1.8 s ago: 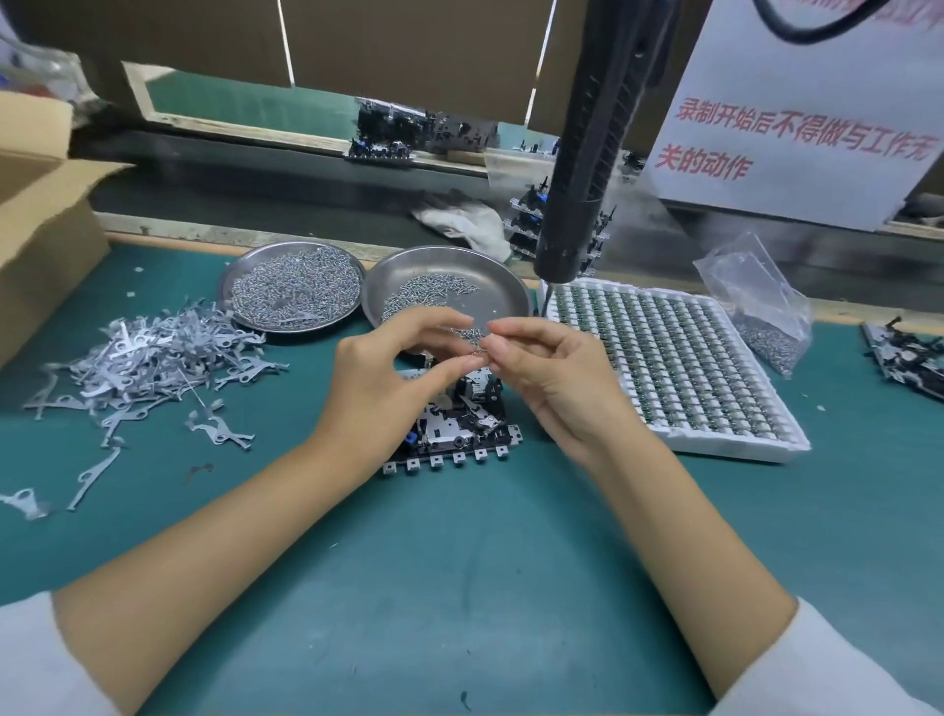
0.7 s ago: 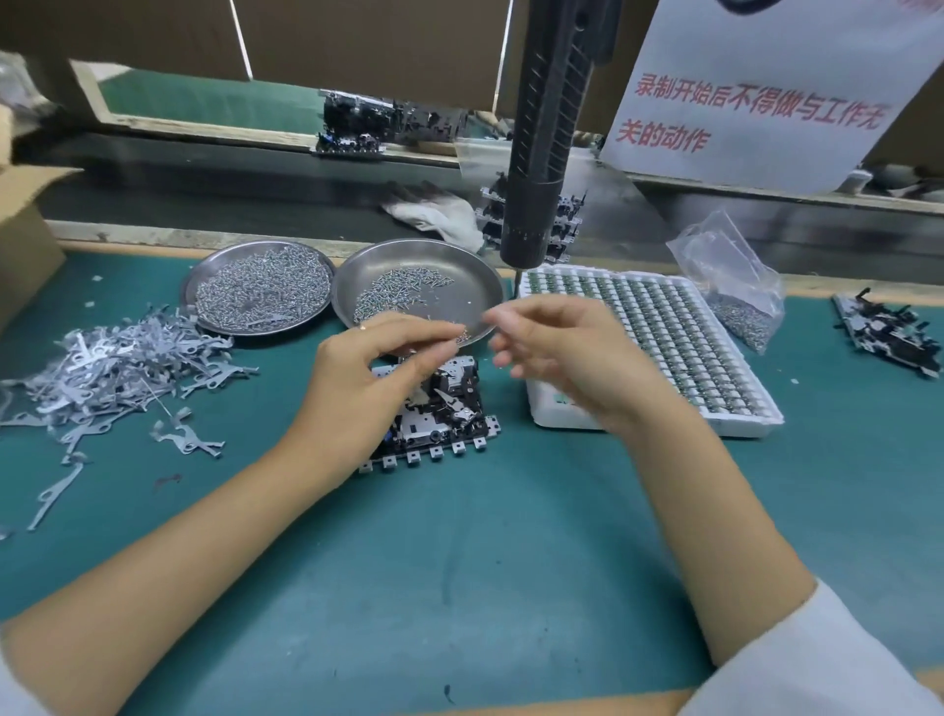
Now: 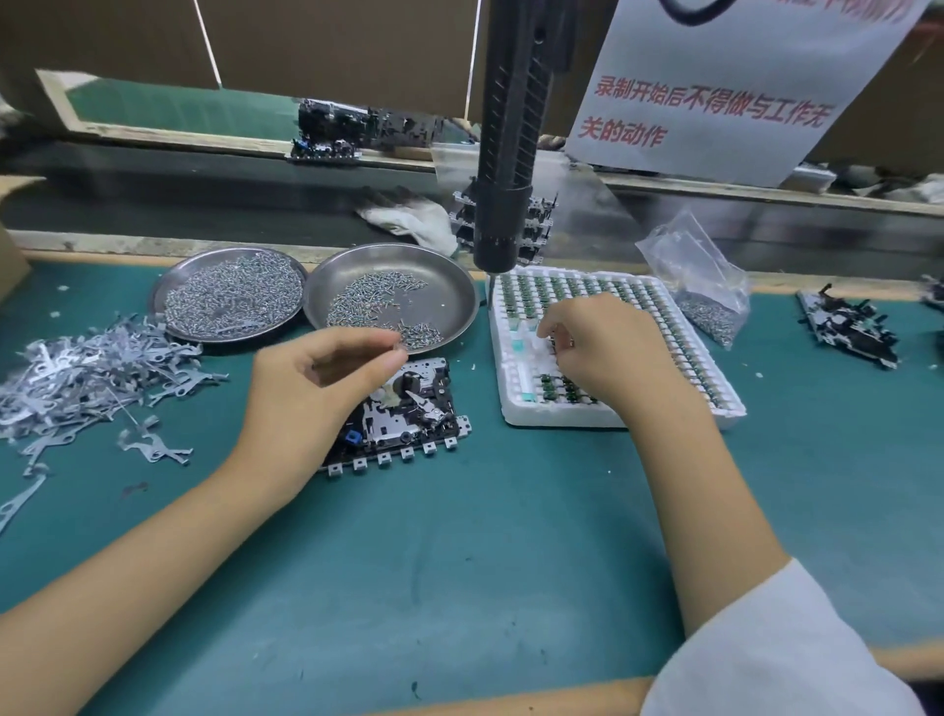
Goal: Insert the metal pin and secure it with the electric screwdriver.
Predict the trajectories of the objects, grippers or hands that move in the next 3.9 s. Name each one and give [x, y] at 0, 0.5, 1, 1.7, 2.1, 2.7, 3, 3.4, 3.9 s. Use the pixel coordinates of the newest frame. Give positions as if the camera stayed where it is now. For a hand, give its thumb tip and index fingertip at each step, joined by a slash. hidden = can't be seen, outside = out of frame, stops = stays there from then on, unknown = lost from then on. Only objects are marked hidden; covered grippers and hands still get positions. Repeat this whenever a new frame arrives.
small green and silver component: hidden [529, 329] [406, 365] [405, 366] [392, 377] [385, 431] stops
left hand: [403, 358]/[400, 334] [408, 382]/[409, 362] [410, 374]/[403, 351] [410, 376]/[408, 363] [405, 385]/[395, 349] [341, 374]/[357, 364] [341, 369]/[365, 372] [377, 423]/[382, 399] [384, 447]/[394, 404]
right hand: [578, 337]/[535, 323] [531, 328]/[524, 329] [414, 375]/[403, 342] [411, 372]/[399, 349] [407, 386]/[393, 371] [392, 439]/[378, 426] [390, 439]/[379, 430] [393, 443]/[379, 432] [394, 441]/[379, 423]

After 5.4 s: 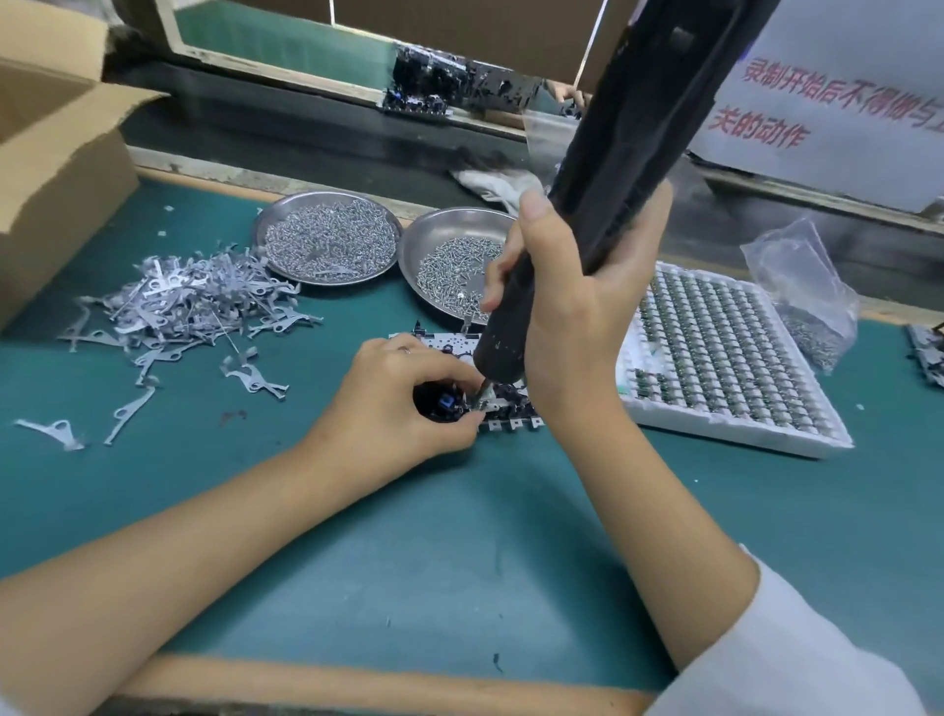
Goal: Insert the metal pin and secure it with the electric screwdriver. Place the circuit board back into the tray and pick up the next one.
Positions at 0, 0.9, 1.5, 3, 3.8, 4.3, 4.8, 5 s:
black electric screwdriver: [619, 148] [623, 151] [634, 150] [679, 39] stops
black and silver circuit board: [475, 384] [472, 382] [476, 379] [931, 503] stops
black and silver circuit board: [612, 183] [612, 183] [612, 183] [612, 183] [639, 171] [636, 133] [634, 92] [552, 57]
small green and silver component: [481, 399] [476, 400] [479, 397] hidden hidden outside hidden hidden
left hand: [481, 420]/[492, 389] [474, 416]/[490, 387] [477, 415]/[492, 383] [433, 326]/[453, 307] [544, 166]/[544, 148] unknown
right hand: [524, 194]/[577, 182] [524, 202]/[580, 187] [538, 198]/[592, 179] [807, 521]/[794, 467] [516, 360]/[513, 300] [521, 365]/[498, 338] [515, 363]/[506, 308] [522, 364]/[512, 295]

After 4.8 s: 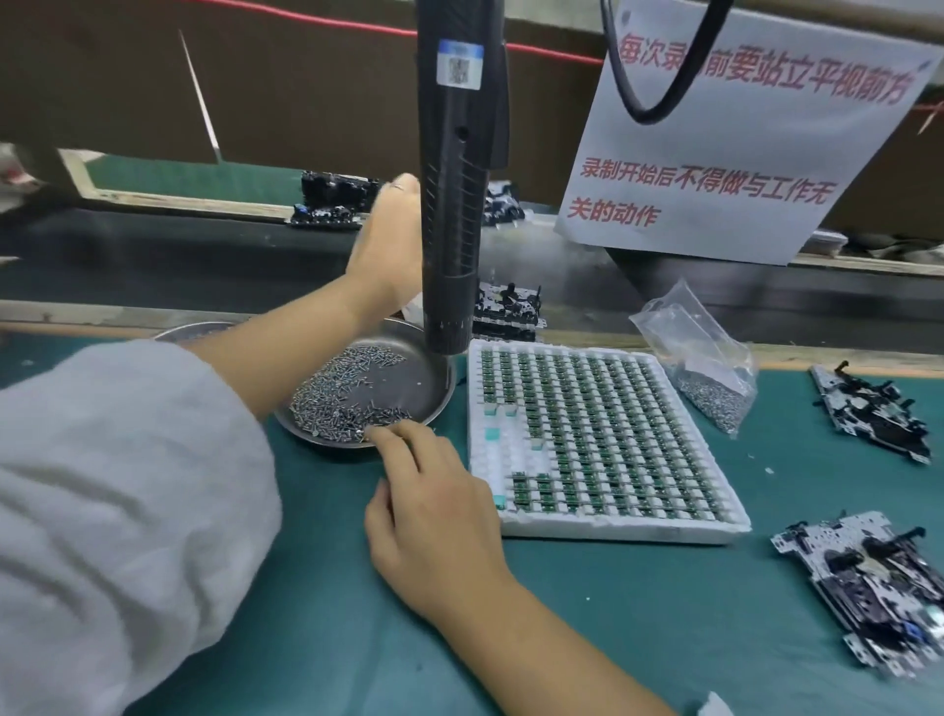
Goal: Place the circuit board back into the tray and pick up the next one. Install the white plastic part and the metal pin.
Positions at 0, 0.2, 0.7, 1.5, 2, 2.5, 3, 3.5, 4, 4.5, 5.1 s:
black and silver circuit board: [469, 207] [357, 195] [234, 617] [264, 568] [282, 557] [289, 552] stops
thin silvery-white lever: hidden hidden hidden [86, 503] [292, 537] [292, 549] [290, 558] [296, 551] [294, 559] stops
left hand: [419, 220]/[425, 208] [351, 223]/[348, 198] [204, 683]/[241, 627] [65, 501]/[94, 498] [273, 546]/[301, 540] [287, 558]/[291, 535] [288, 561]/[286, 534] [293, 565]/[296, 523] [291, 562]/[302, 500] [218, 400]/[237, 377] [217, 372]/[223, 370]
right hand: [378, 491]/[369, 428] [385, 491]/[368, 417] [397, 477]/[386, 439] [318, 531]/[313, 494] [316, 521]/[298, 494] [323, 528]/[307, 509] [323, 554]/[304, 530] [327, 563]/[309, 535] [333, 537]/[319, 529] [349, 501]/[319, 502] [351, 503]/[327, 499]

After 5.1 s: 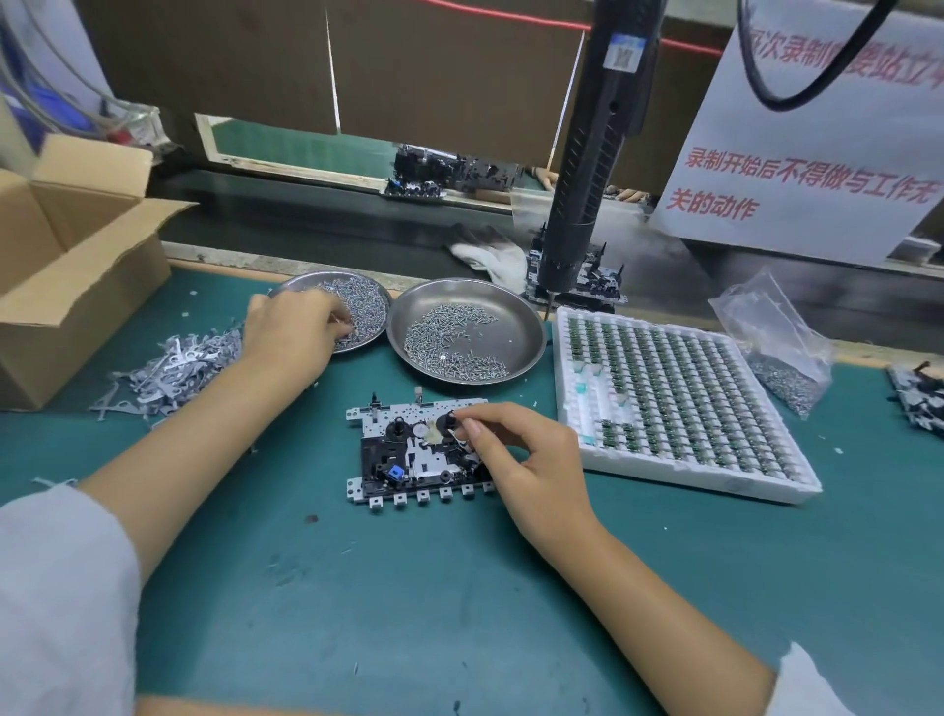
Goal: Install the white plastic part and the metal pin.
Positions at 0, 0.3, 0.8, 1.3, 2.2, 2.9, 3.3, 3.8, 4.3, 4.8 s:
left hand: [346, 313]/[348, 312] [330, 302]/[341, 297] [340, 303]/[365, 307] [359, 322]/[380, 317] [450, 377]/[438, 337] [458, 385]/[442, 352] [442, 372]/[450, 346] [417, 348]/[421, 333] [417, 348]/[418, 334] [449, 376]/[455, 356]
right hand: [470, 423]/[453, 416] [471, 423]/[454, 417] [467, 422]/[452, 411] [487, 359]/[475, 353] [457, 374]/[449, 364] [458, 377]/[447, 371] [450, 378]/[435, 366] [648, 384]/[599, 359] [641, 383]/[594, 363] [537, 412]/[535, 406]

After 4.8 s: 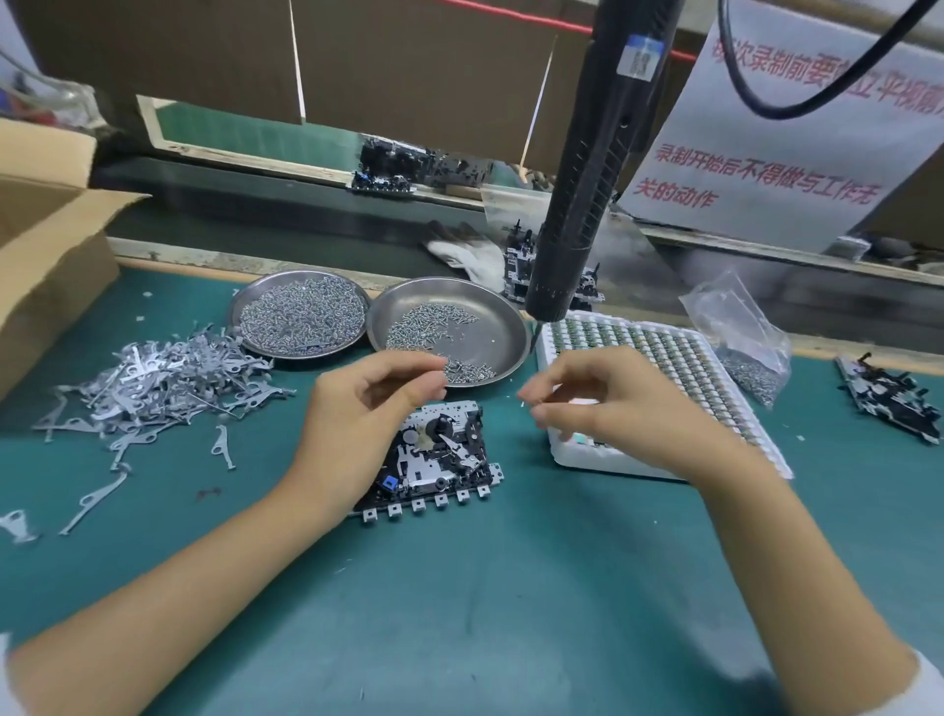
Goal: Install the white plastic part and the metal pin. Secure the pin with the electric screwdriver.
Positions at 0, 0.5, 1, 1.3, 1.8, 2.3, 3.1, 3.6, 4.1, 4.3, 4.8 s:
black electric screwdriver: [599, 140] [599, 140] [599, 140] [599, 140] [599, 140] [599, 140] [599, 140] [599, 140] [589, 135] [563, 180] [525, 250]
small green and silver component: [527, 403] [466, 386] [466, 393] [467, 392] [457, 397] [434, 448] [416, 480] [428, 472] [428, 473] [425, 474] [420, 480]
left hand: [442, 380]/[449, 360] [459, 400]/[464, 375] [457, 402]/[464, 383] [460, 404]/[466, 386] [460, 407]/[459, 379] [413, 420]/[428, 408] [423, 498]/[427, 450] [428, 488]/[430, 464] [427, 493]/[431, 471] stops
right hand: [532, 414]/[531, 409] [469, 404]/[471, 375] [466, 405]/[465, 380] [470, 400]/[468, 380] [465, 409]/[456, 391] [439, 460]/[431, 440] [431, 487]/[418, 467] [515, 369]/[512, 339] [538, 177]/[600, 119] [495, 217]/[534, 183] [441, 288]/[474, 296]

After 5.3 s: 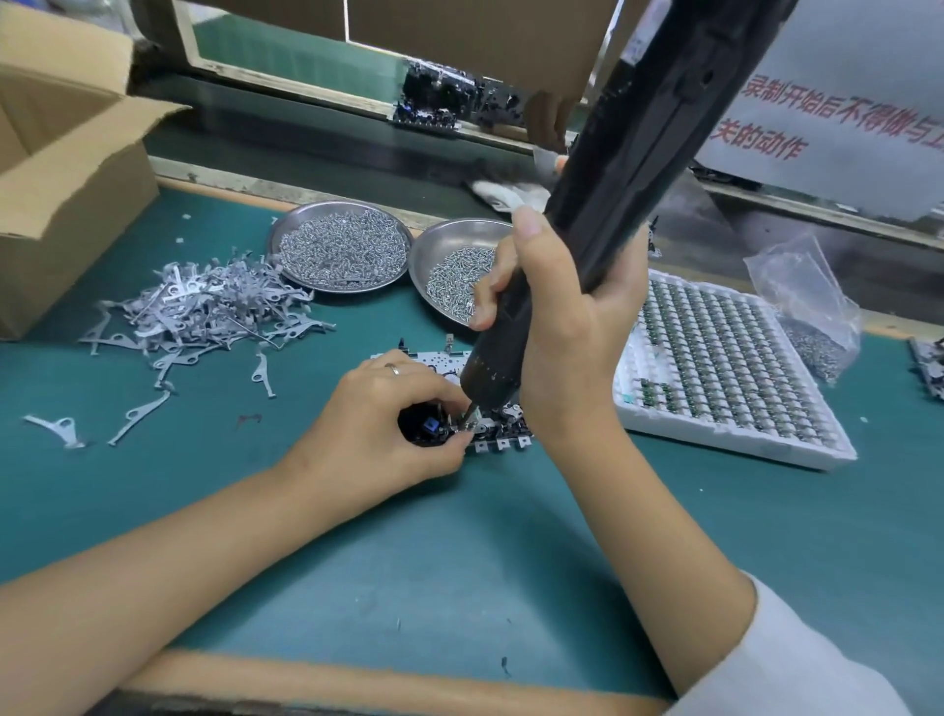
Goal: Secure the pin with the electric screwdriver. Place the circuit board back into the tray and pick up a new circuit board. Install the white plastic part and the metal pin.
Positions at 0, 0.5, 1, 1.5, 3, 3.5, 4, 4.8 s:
black electric screwdriver: [617, 177] [608, 174] [614, 165] [677, 48] stops
black and silver circuit board: [457, 403] [456, 404] [461, 402] outside stops
black and silver circuit board: [623, 219] [623, 219] [623, 219] [623, 219] [623, 219] [606, 163] [590, 107] [476, 402]
left hand: [469, 439]/[468, 417] [468, 437]/[467, 417] [462, 437]/[469, 409] [463, 385]/[471, 367] [481, 241]/[488, 227] unknown
right hand: [512, 217]/[549, 225] [506, 223]/[548, 228] [522, 222]/[558, 224] [590, 321]/[604, 299] [529, 365]/[512, 328] [529, 357]/[536, 286] [524, 356]/[534, 285] [472, 446]/[467, 388]

